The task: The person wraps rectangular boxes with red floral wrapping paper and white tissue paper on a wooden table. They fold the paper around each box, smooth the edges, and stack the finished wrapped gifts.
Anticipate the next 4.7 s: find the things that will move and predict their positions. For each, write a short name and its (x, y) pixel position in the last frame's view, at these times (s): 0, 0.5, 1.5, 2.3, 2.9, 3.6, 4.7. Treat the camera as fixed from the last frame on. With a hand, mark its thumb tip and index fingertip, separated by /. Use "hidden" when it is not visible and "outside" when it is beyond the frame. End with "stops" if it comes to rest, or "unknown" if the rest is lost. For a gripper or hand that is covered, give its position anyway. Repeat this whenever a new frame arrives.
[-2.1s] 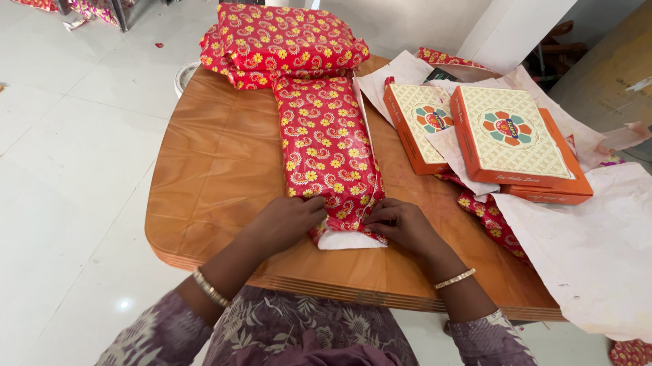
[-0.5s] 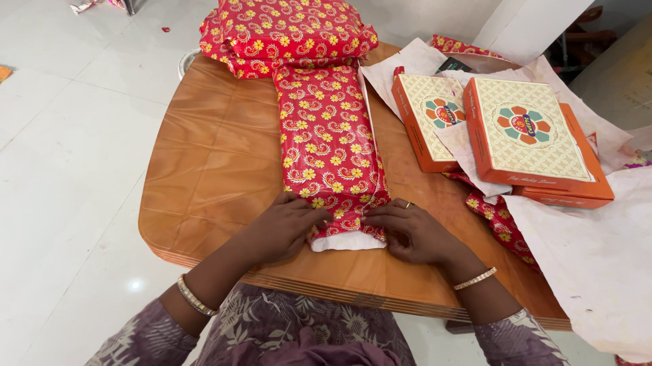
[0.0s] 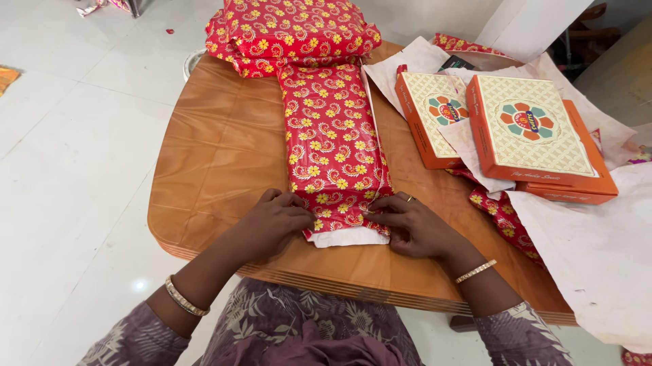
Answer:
left hand: (296, 234)/(310, 225) (310, 215)/(321, 204) (320, 228)/(325, 217) (328, 236)/(329, 221) (331, 235)/(332, 223) (322, 231)/(328, 220) (336, 223)/(335, 213)
right hand: (394, 236)/(366, 218) (387, 232)/(367, 220) (383, 229)/(376, 218) (384, 210)/(374, 210) (370, 210)/(367, 198) (379, 212)/(368, 207) (374, 207)/(374, 201)

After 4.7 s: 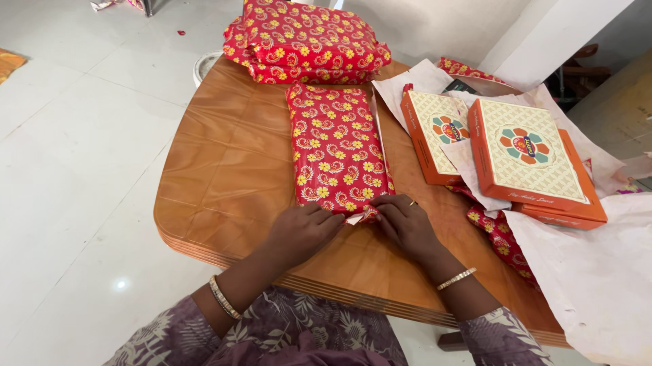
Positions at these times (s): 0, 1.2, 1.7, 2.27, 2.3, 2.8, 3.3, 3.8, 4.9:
box wrapped in red floral paper: (339, 148) (335, 148) (333, 145) (333, 159) (333, 158) (336, 174) (338, 174) (336, 170) (335, 169)
left hand: (340, 228)/(339, 218) (357, 225)/(366, 205) (360, 223)/(366, 201) (348, 128)/(348, 115) (350, 116)/(350, 100) (360, 113)/(353, 92) (357, 106)/(348, 101) (307, 98)/(287, 101) (309, 100)/(317, 102)
right hand: (377, 215)/(377, 209) (390, 137)/(397, 131) (364, 99)/(377, 103) (356, 97)/(369, 101) (355, 96)/(369, 100) (359, 90)/(366, 108) (364, 104)/(365, 101) (366, 103)/(361, 105) (332, 113)/(348, 110)

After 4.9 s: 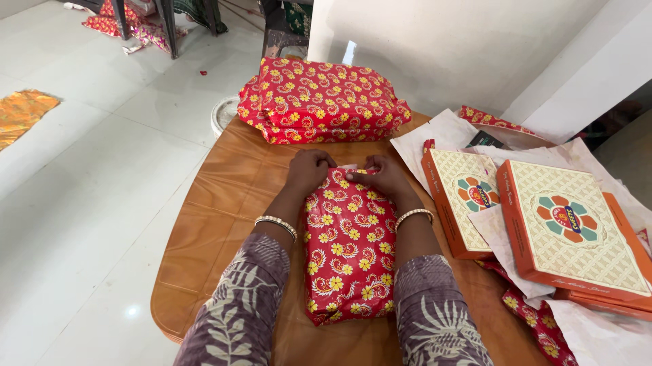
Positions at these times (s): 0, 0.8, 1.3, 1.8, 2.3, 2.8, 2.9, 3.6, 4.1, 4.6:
box wrapped in red floral paper: (350, 242) (346, 272) (361, 304) (467, 181) (359, 80) (337, 77) (339, 70) (345, 87) stops
cream and orange sweets box: (566, 222) (566, 222) (566, 222) (566, 222) (566, 222) (566, 222) (566, 222) (566, 222) (574, 237) (421, 229)
left hand: (323, 163)/(332, 164) (328, 325)/(295, 276) (330, 362)/(288, 275) (328, 239)/(357, 202) (305, 106)/(341, 82) (310, 109)/(342, 97) (307, 109)/(340, 97) (359, 235)/(389, 202) (401, 274)/(417, 243) (354, 215)/(356, 203)
right hand: (348, 179)/(365, 174) (359, 192)/(377, 191) (396, 194)/(411, 183) (531, 141)/(541, 122) (443, 88)/(420, 68) (407, 108)/(392, 103) (403, 116)/(388, 114) (462, 201)/(489, 169) (521, 289)/(543, 240) (429, 306)/(424, 277)

